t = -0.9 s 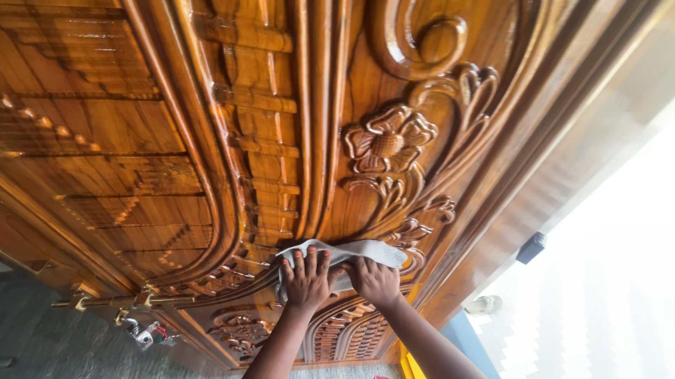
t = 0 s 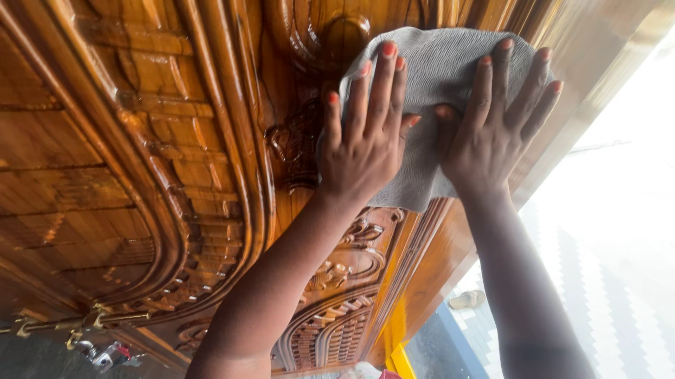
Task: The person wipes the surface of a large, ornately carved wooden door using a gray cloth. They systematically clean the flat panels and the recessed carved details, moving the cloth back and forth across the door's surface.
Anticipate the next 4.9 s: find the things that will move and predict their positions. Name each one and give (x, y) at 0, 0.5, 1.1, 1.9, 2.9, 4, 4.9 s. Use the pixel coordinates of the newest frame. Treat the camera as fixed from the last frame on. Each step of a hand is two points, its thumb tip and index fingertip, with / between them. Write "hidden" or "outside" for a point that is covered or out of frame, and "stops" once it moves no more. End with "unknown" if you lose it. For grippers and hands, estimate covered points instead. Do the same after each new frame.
gray cloth: (430, 111) (417, 128) (379, 233) (370, 246) (214, 139) (162, 225) (150, 232)
left hand: (412, 124)/(399, 68) (399, 153)/(391, 111) (368, 242)/(363, 221) (364, 256)/(358, 235) (190, 160)/(133, 108) (144, 228)/(112, 200) (143, 229)/(104, 202)
right hand: (447, 106)/(493, 58) (419, 129)/(465, 79) (375, 233)/(398, 207) (364, 253)/(389, 221) (184, 155)/(238, 81) (169, 227)/(185, 191) (148, 238)/(157, 202)

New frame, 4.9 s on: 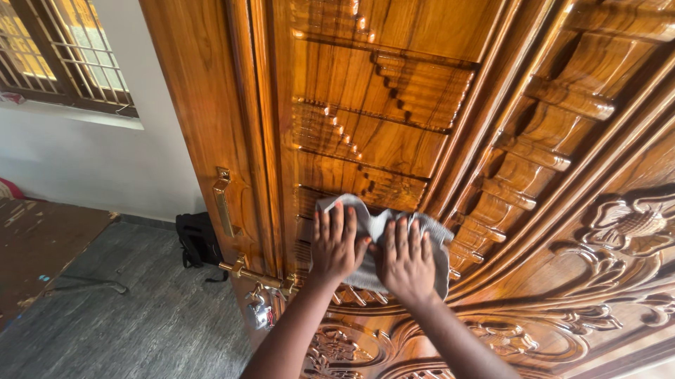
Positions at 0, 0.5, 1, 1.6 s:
gray cloth: (377, 244) (354, 175) (293, 146) (259, 145)
left hand: (367, 239)/(350, 207) (341, 167)/(308, 121) (276, 134)/(241, 90) (248, 128)/(200, 99)
right hand: (373, 249)/(394, 221) (349, 176)/(380, 135) (285, 145)/(305, 99) (256, 144)/(269, 103)

